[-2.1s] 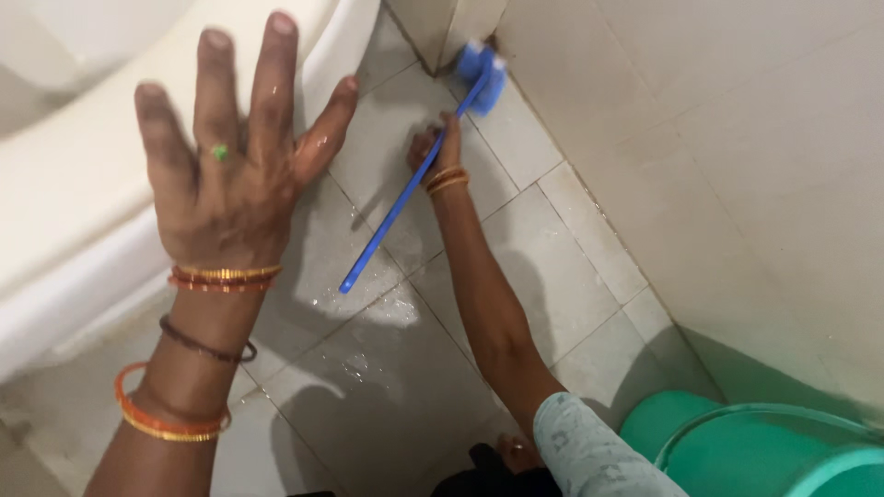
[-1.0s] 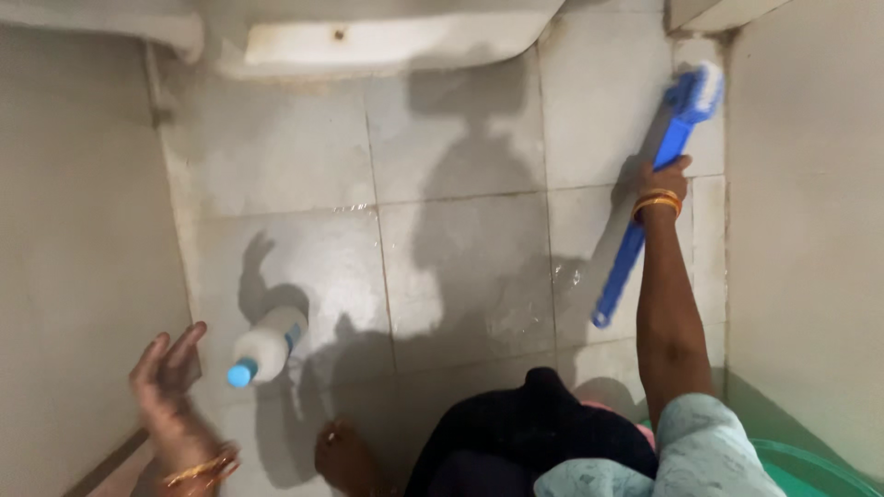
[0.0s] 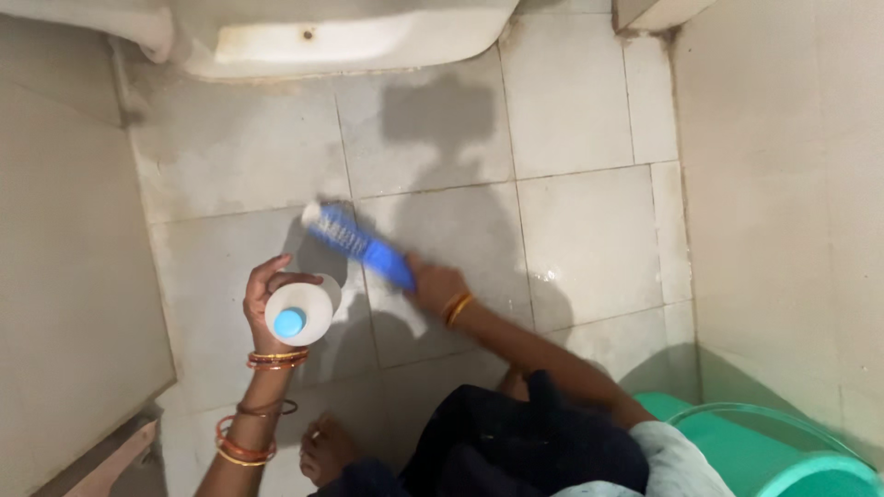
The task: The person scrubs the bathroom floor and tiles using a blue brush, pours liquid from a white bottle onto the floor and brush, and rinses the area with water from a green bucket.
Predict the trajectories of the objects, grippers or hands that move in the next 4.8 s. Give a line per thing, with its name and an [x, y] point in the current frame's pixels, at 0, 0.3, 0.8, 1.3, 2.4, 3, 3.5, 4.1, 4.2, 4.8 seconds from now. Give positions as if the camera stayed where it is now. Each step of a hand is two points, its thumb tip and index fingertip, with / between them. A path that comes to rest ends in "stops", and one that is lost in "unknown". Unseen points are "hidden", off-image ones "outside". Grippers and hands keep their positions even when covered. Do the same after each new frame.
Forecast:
blue long-handled scrub brush: [412, 280] [599, 171] [494, 190] [573, 238] [563, 231] [533, 254] stops
white plastic bottle: [300, 312] [281, 341] [313, 314] [438, 222] [448, 197] [447, 202] [465, 183] [473, 177] [477, 167] [480, 138]
light blue bottle cap: [289, 323] [270, 359] [312, 315] [464, 213] [472, 183] [474, 189] [510, 159] [552, 168] [541, 151] [604, 97]
left hand: [300, 283]/[286, 259] [285, 306]/[271, 279] [304, 274]/[309, 249] [423, 181]/[446, 161] [432, 159]/[450, 137] [426, 164]/[450, 145] [445, 145]/[471, 129] [481, 149]/[501, 133] [472, 134]/[495, 124] [459, 112]/[489, 93]
right hand: [418, 273]/[428, 234] [571, 142]/[614, 129] [481, 179]/[504, 153] [559, 197]/[545, 205] [549, 206]/[547, 192] [529, 212]/[543, 198] [483, 166]/[509, 139] [548, 188]/[543, 151] [537, 159]/[551, 125] [591, 121]/[609, 100]

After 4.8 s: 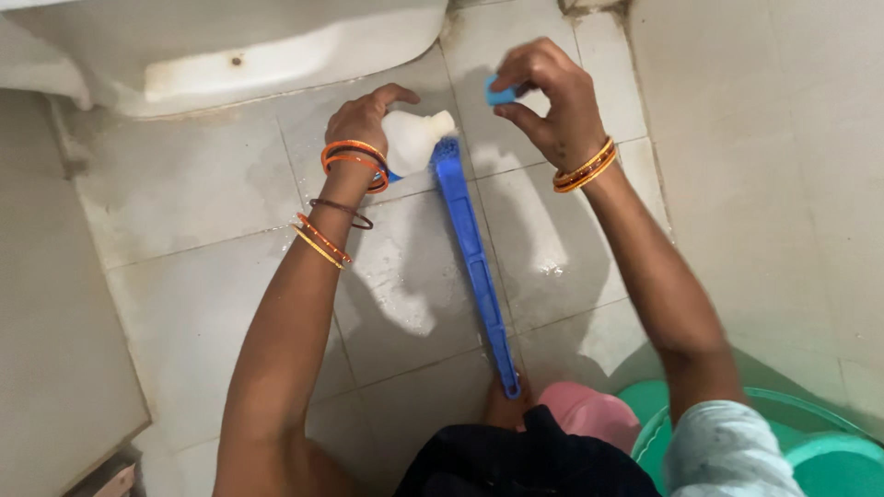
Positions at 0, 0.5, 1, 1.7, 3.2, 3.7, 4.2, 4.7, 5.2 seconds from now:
white plastic bottle: [403, 144] [346, 166] [324, 138] [346, 77] [353, 41] [356, 37] [365, 32] stops
light blue bottle cap: [499, 91] [519, 204] [519, 201] [531, 191] stops
left hand: [379, 120]/[407, 100] [348, 138]/[363, 124] [354, 119]/[363, 111] [390, 75]/[392, 78] [415, 61]/[405, 57] [413, 60]/[407, 58] [425, 58]/[418, 55] [429, 62]/[421, 53] [421, 61]/[413, 55]
right hand: [495, 116]/[504, 93] [515, 209]/[520, 195] [515, 206]/[522, 192] [524, 196]/[535, 185] [528, 199]/[542, 185] [530, 201]/[543, 187] [523, 201]/[536, 187] stops

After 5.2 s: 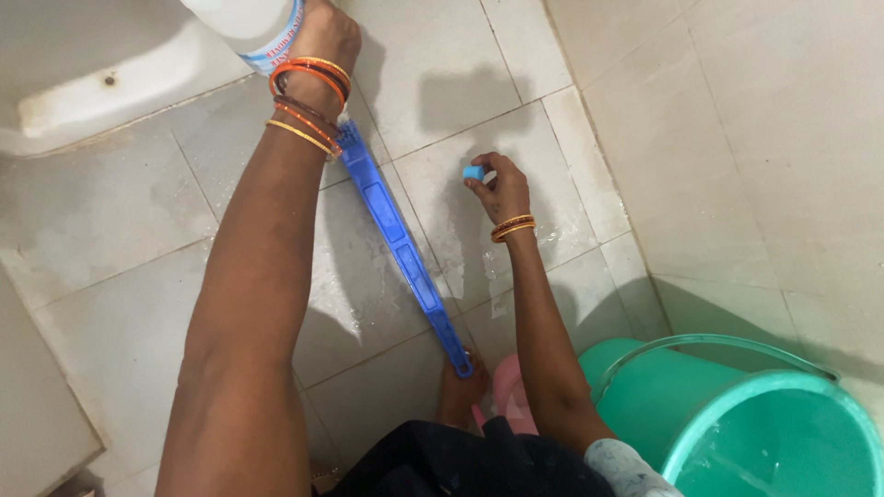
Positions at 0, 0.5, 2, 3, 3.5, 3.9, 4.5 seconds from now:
blue long-handled scrub brush: [398, 240] [398, 240] [398, 240] [388, 240] [449, 60] outside [416, 38]
white plastic bottle: [256, 25] [251, 24] [224, 96] [159, 209] [166, 192] [176, 170] [176, 170]
light blue bottle cap: [474, 173] [470, 169] [208, 60] [123, 200] [123, 187] [122, 173] [120, 140]
left hand: [327, 47]/[318, 42] [327, 45]/[316, 34] [183, 52]/[206, 42] [92, 202]/[87, 176] [190, 63]/[209, 57] outside outside
right hand: [466, 182]/[476, 164] [463, 178]/[474, 160] [220, 67]/[253, 37] [406, 276]/[412, 251] [448, 42]/[455, 46] [420, 20]/outside [406, 34]/[438, 24]

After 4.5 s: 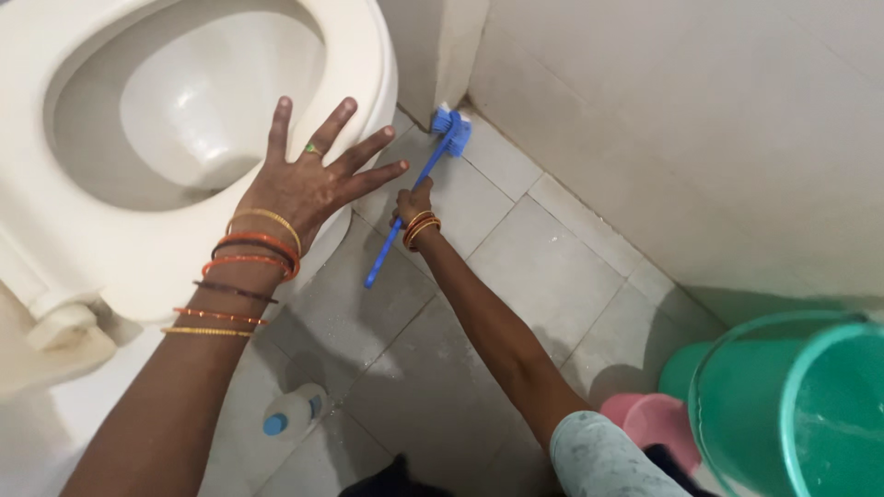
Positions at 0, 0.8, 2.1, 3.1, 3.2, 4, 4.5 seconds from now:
blue long-handled scrub brush: [413, 193] [425, 205] [439, 171] [422, 204] [435, 172] [494, 153] [608, 205]
left hand: [288, 193]/[402, 166] [279, 188]/[387, 192] [292, 202]/[379, 208] [269, 210]/[373, 207] [270, 210]/[372, 205] [236, 160]/[334, 157] [247, 173]/[347, 163]
right hand: [403, 192]/[423, 173] [414, 203]/[443, 183] [426, 164]/[454, 149] [403, 200]/[437, 181] [407, 192]/[444, 168] [517, 175]/[494, 140] [602, 219]/[577, 185]

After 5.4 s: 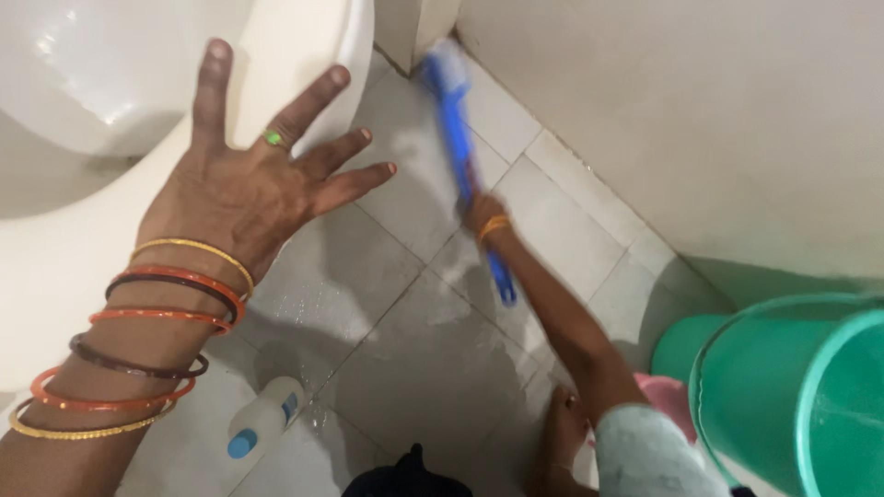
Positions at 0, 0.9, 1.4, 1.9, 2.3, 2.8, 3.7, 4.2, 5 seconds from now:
blue long-handled scrub brush: [467, 173] [523, 154] [545, 193] [557, 220] [509, 284] [513, 269] [424, 196] [542, 224] [496, 180]
left hand: [245, 189]/[390, 167] [261, 127]/[343, 107] [271, 138]/[332, 80] [277, 148]/[337, 85] [297, 136]/[357, 83] [295, 126]/[359, 79] [319, 121]/[369, 79] [302, 122]/[361, 74] [336, 113]/[381, 61]
right hand: [477, 210]/[471, 160] [525, 200]/[520, 153] [536, 237]/[542, 196] [544, 260]/[554, 219] [520, 298]/[518, 260] [532, 280]/[521, 247] [449, 219]/[433, 171] [525, 251]/[555, 213] [500, 222]/[517, 175]

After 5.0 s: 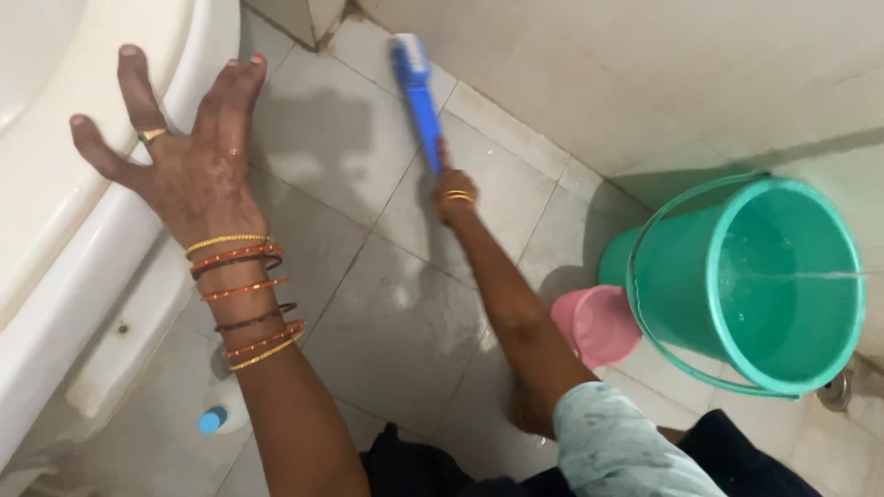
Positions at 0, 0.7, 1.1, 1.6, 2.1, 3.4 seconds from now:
blue long-handled scrub brush: [434, 152] [459, 265] [433, 342] [449, 327] [446, 282] [498, 296]
left hand: [221, 127]/[247, 63] [234, 124]/[258, 73] [221, 140]/[249, 77] [231, 160]/[270, 75] [226, 169]/[280, 75] [258, 129]/[293, 94]
right hand: [447, 193]/[453, 143] [474, 262]/[470, 224] [467, 326]/[459, 278] [470, 340]/[457, 295] [471, 304]/[452, 270] [522, 317]/[513, 276]

